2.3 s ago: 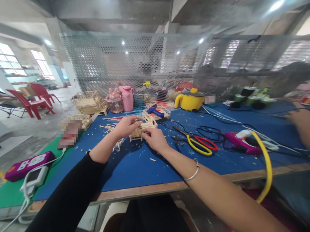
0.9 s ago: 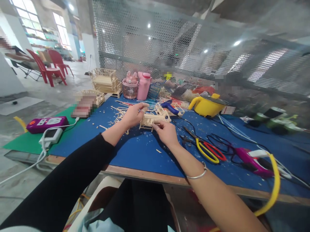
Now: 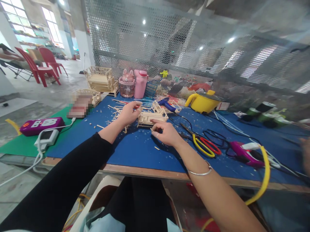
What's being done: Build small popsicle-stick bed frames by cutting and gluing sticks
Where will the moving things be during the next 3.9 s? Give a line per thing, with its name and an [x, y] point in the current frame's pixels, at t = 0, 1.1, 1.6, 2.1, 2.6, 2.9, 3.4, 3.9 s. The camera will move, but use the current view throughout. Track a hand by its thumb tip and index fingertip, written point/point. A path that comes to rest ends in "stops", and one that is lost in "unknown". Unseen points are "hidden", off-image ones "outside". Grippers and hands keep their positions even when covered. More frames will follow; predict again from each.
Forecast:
small wooden stick bed frame: [151, 117] [154, 118] [155, 119] [159, 119] [162, 119] [176, 117] stops
thin wooden stick: hidden [170, 122] [160, 124] [162, 127] [163, 124] [164, 123] [166, 121] [160, 121]
left hand: [141, 108]/[143, 105] [142, 128]/[140, 111] [136, 124]/[139, 106] [145, 120]/[146, 117] [149, 104]/[150, 100] [149, 108]/[150, 105] [161, 117]/[161, 118] [154, 111]/[156, 110]
right hand: [154, 132]/[153, 134] [165, 129]/[166, 127] [155, 126]/[158, 128] [158, 132]/[154, 127] [152, 128]/[154, 132] [152, 131]/[154, 129] [164, 127]/[156, 119] [158, 126]/[151, 113]

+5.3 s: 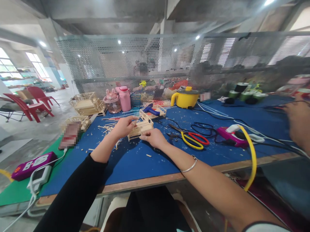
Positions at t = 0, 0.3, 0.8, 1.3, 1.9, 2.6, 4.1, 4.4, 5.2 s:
thin wooden stick: hidden hidden hidden hidden hidden [139, 137] [165, 122] [159, 116] [139, 138]
left hand: [134, 123]/[139, 119] [136, 123]/[139, 118] [137, 129]/[140, 116] [137, 128]/[140, 116] [136, 130]/[139, 118] stops
right hand: [140, 138]/[142, 140] [139, 138]/[142, 141] [139, 138]/[142, 141] [139, 137]/[143, 140] [154, 132]/[149, 125] [140, 142]/[144, 145] [167, 121]/[165, 124] [159, 117]/[160, 127] [138, 140]/[140, 143]

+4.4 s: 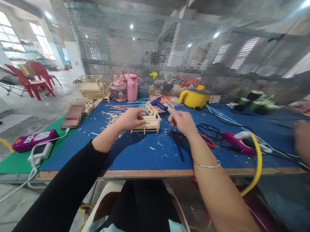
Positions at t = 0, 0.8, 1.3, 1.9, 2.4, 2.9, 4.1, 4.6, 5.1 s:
thin wooden stick: [170, 110] [144, 129] [144, 128] [144, 128] [140, 126] [138, 134] [160, 142] [150, 135] [150, 138]
blue-handled cutting pliers: [177, 139] [177, 139] [177, 139] [177, 139] [177, 139] [183, 133] [174, 136] [170, 136] [167, 144]
left hand: [144, 122]/[148, 114] [142, 122]/[148, 113] [141, 112]/[146, 108] [142, 119]/[147, 112] [141, 119]/[140, 117] [144, 136]/[143, 139] [166, 149]/[164, 156] [152, 138]/[152, 143] [153, 140]/[152, 146]
right hand: [170, 111]/[168, 121] [143, 131]/[145, 135] [143, 130]/[146, 134] [144, 131]/[146, 134] [144, 129]/[144, 133] [171, 143]/[177, 143] [174, 167]/[157, 134] [182, 154]/[168, 131] [175, 155]/[161, 137]

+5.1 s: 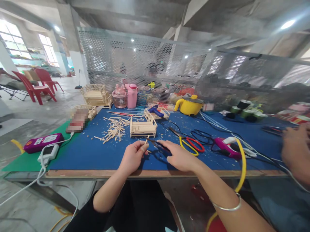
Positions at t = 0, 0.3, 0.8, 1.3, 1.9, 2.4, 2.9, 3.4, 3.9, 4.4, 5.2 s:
thin wooden stick: [146, 141] [147, 140] [147, 141] [149, 141] [137, 138] [143, 140] [145, 139] [145, 140] [145, 140] [145, 142] [148, 143]
blue-handled cutting pliers: [161, 146] [159, 148] [159, 148] [158, 148] [156, 145] [156, 145] [158, 145] [157, 146] [157, 147] [156, 150] [156, 152]
left hand: [149, 143]/[149, 149] [148, 144]/[147, 150] [151, 145]/[150, 150] [151, 142]/[146, 154] [138, 139]/[142, 147] [146, 143]/[147, 145] [145, 142]/[147, 149] [145, 142]/[143, 152] [144, 143]/[143, 152] [149, 143]/[148, 152] [149, 143]/[143, 155]
right hand: [169, 156]/[156, 141] [168, 158]/[156, 142] [166, 157]/[154, 145] [165, 158]/[156, 145] [167, 154]/[160, 138] [168, 157]/[155, 139] [167, 154]/[153, 141] [167, 156]/[154, 143] [166, 157]/[152, 143] [165, 158]/[150, 148] [165, 158]/[157, 141]

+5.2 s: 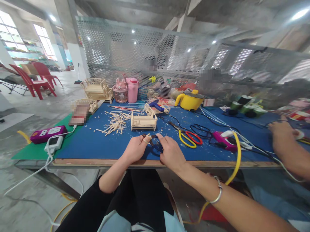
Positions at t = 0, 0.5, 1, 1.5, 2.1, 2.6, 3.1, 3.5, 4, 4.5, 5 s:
blue-handled cutting pliers: [156, 143] [152, 138] [156, 137] [166, 137] [163, 123] stops
red-handled scissors: [193, 137] [193, 137] [193, 137] [193, 137] [193, 137] [193, 137] [187, 130] [192, 133] stops
short cut wooden stick piece: hidden hidden hidden [145, 137] [145, 137] [145, 137] [145, 137] [145, 137] [145, 137] [146, 124] [141, 121]
left hand: [149, 135]/[143, 146] [146, 130]/[141, 144] [139, 130]/[142, 134] [132, 133]/[133, 132] [122, 110]/[121, 108] [127, 106]/[128, 105] [128, 106]/[129, 107] [127, 106]/[129, 108] [126, 106]/[128, 108] [130, 105]/[131, 105] [138, 118]/[141, 111]
right hand: [164, 149]/[157, 134] [162, 140]/[156, 128] [168, 146]/[159, 131] [167, 143]/[171, 134] [155, 135]/[155, 137] [161, 138]/[155, 137] [185, 133]/[185, 132] [194, 136]/[191, 133] [147, 135]/[142, 134] [146, 124]/[146, 126] [141, 121]/[142, 123]

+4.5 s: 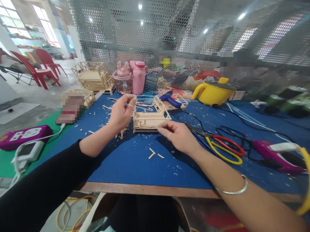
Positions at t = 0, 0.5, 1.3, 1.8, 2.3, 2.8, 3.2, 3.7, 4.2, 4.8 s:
short cut wooden stick piece: [158, 129] [150, 124] [153, 126] [152, 126] stops
left hand: [135, 99]/[137, 99] [146, 119]/[151, 109] [149, 124]/[154, 112] [146, 123]/[153, 108] [146, 122]/[152, 108] [140, 109]/[144, 104] [144, 116]/[150, 108] stops
right hand: [157, 129]/[157, 131] [150, 124]/[151, 126] [154, 127]/[150, 125] [151, 127]/[149, 127] stops

